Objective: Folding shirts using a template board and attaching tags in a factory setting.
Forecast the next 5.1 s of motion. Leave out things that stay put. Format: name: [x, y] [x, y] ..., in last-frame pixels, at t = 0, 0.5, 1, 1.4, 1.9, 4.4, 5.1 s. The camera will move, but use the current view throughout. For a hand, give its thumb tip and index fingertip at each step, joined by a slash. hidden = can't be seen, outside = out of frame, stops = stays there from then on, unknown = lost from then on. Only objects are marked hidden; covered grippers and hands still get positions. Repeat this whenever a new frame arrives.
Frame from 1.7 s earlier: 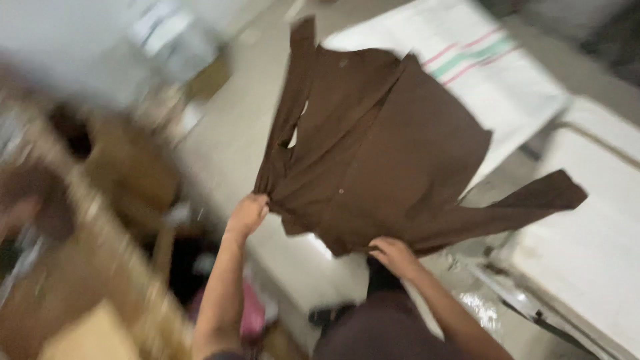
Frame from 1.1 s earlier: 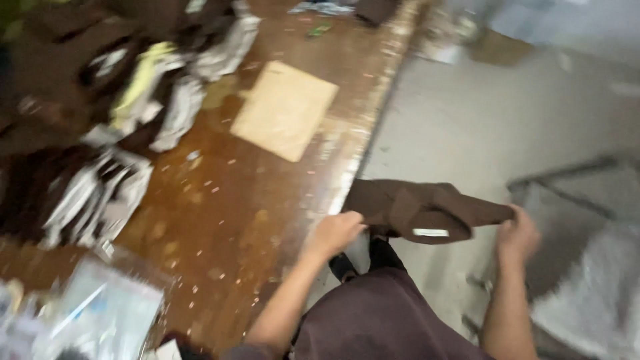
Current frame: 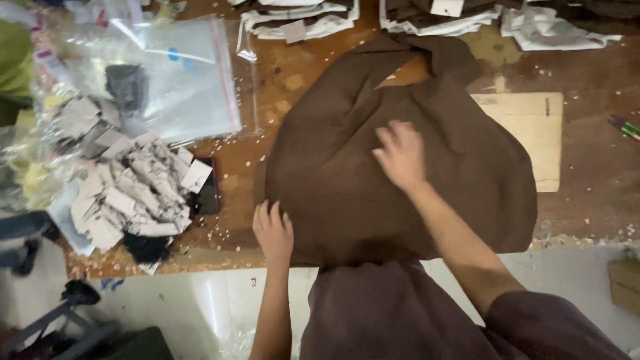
brown long-sleeved shirt: [395, 180] [406, 168] [392, 172] [395, 164] [395, 163] [417, 133] [401, 172]
wooden template board: [530, 135] [530, 135] [530, 135] [530, 135] [530, 135] [359, 205] [279, 216]
left hand: [283, 215]/[276, 202] [335, 138]/[333, 119] [327, 130]/[324, 115] [343, 132]/[337, 112] [365, 123]/[362, 100] [275, 268]/[278, 257] [255, 244]/[238, 228]
right hand: [378, 151]/[381, 132] [470, 130]/[491, 121] [472, 83]/[479, 85] [464, 143]/[480, 124] [425, 116]/[432, 105] [427, 205]/[416, 202] [320, 259]/[325, 239]

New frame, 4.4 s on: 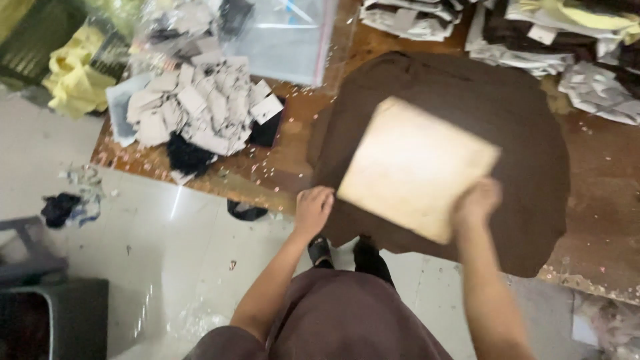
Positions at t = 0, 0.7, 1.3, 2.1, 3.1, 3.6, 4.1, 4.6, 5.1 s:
brown long-sleeved shirt: [480, 130] [452, 164] [452, 164] [452, 164] [470, 149] [455, 151] [447, 147] [455, 144] [455, 137]
wooden template board: [418, 170] [351, 147] [356, 147] [342, 121] stops
left hand: [329, 196]/[331, 190] [309, 175]/[297, 156] [309, 171]/[299, 152] [322, 241]/[317, 226] [349, 143]/[339, 120] [308, 199]/[297, 193] [309, 191]/[299, 190] [329, 175]/[321, 159] [340, 162]/[341, 145]
right hand: [488, 179]/[479, 174] [368, 207]/[376, 192] [443, 256]/[456, 246] [474, 270]/[462, 271] [508, 210]/[517, 205] [557, 222]/[569, 225] [543, 193]/[541, 197] [539, 180]/[550, 164] [351, 141]/[352, 131]

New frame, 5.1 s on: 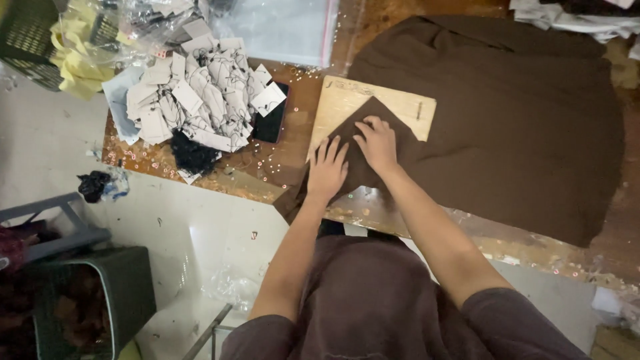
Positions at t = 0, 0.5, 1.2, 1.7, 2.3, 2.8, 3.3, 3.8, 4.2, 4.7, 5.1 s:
brown long-sleeved shirt: [480, 125] [474, 126] [489, 130] [510, 141] [494, 135] [483, 124] [476, 151] [474, 156] [478, 148] [471, 154] [467, 154]
left hand: [345, 165]/[347, 145] [344, 164]/[344, 145] [364, 187]/[353, 185] [407, 175]/[404, 159] [400, 152]/[397, 141] [408, 37]/[398, 16] [383, 109]/[378, 108] [379, 132]/[372, 129] [369, 131]/[371, 130] [404, 133]/[401, 149] [379, 154]/[374, 152]
right hand: [358, 139]/[359, 128] [411, 113]/[409, 115] [401, 233]/[406, 198] [607, 127]/[604, 109] [556, 172]/[560, 164] [590, 70]/[616, 58] [606, 174]/[602, 166] [556, 92]/[565, 64] [598, 101]/[622, 86] [464, 64]/[482, 37] [397, 104]/[407, 88]

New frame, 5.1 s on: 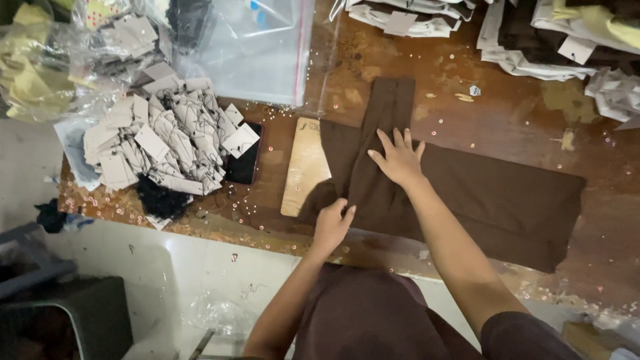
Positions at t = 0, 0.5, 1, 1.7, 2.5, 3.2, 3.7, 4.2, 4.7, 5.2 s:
brown long-sleeved shirt: [440, 195] [448, 194] [448, 194] [425, 194] [422, 206] [431, 203] [451, 219] [451, 219] [451, 219] [426, 210]
left hand: [355, 207]/[349, 203] [424, 216]/[420, 192] [545, 278]/[543, 251] [511, 261]/[504, 254] [521, 276]/[503, 252] [485, 222]/[478, 222] [438, 269]/[435, 271] [488, 224]/[484, 224] [375, 336]/[357, 349] [491, 271]/[494, 250]
right hand: [371, 152]/[380, 133] [492, 183]/[503, 163] [618, 232]/[637, 218] [551, 190]/[544, 185] [526, 224]/[506, 212] [525, 232]/[503, 217] [530, 231]/[506, 219] [530, 230]/[506, 220] [530, 229]/[505, 218] [515, 223]/[501, 216]

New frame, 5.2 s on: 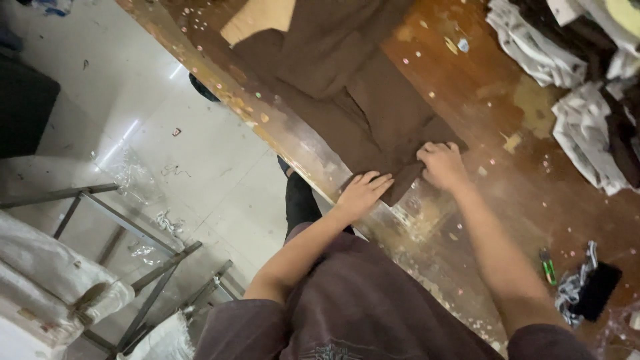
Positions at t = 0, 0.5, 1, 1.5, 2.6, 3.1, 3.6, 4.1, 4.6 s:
brown long-sleeved shirt: [355, 95] [294, 36] [297, 28] [297, 60] [321, 101] [336, 93] [334, 89] [325, 87] [301, 41]
wooden template board: [260, 17] [260, 17] [272, 7] [323, 144] [339, 163] [380, 143] [425, 163] [463, 166] [463, 166]
left hand: [380, 202]/[393, 180] [244, 38]/[253, 45] [235, 34]/[229, 44] [245, 123]/[252, 113] [290, 154]/[277, 148] [312, 154]/[307, 151] [316, 143]/[312, 146] [298, 138]/[294, 147] [251, 76]/[249, 81]
right hand: [425, 170]/[418, 159] outside/[284, 2] [324, 4]/outside [362, 51]/[355, 45] [371, 147]/[378, 124] [383, 152]/[396, 153] [451, 212]/[451, 219] [387, 129]/[404, 105] [272, 65]/[281, 40]

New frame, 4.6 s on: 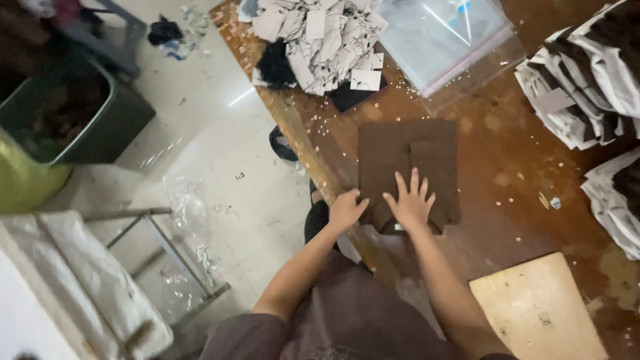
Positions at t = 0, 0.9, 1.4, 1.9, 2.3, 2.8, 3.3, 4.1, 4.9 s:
brown long-sleeved shirt: [408, 172] [414, 144] [414, 144] [414, 144] [413, 150] [412, 146] [417, 147] stops
white paper hang tag: [366, 80] [381, 104] [384, 164] [385, 219] [416, 227] [431, 240] [431, 240] hidden [399, 230]
left hand: [367, 202]/[360, 201] [341, 95]/[346, 90] [381, 137]/[385, 133] [398, 203]/[401, 204] [401, 215]/[410, 201] [400, 195]/[400, 195] [409, 203]/[410, 205] [404, 177]/[402, 178] [409, 210]/[423, 191]
right hand: [386, 196]/[398, 176] [371, 92]/[381, 82] [386, 153]/[388, 147] [416, 222]/[410, 223] [489, 229]/[482, 239] [408, 211]/[408, 209] [404, 207]/[402, 208] [404, 234]/[403, 227] [408, 215]/[411, 214]

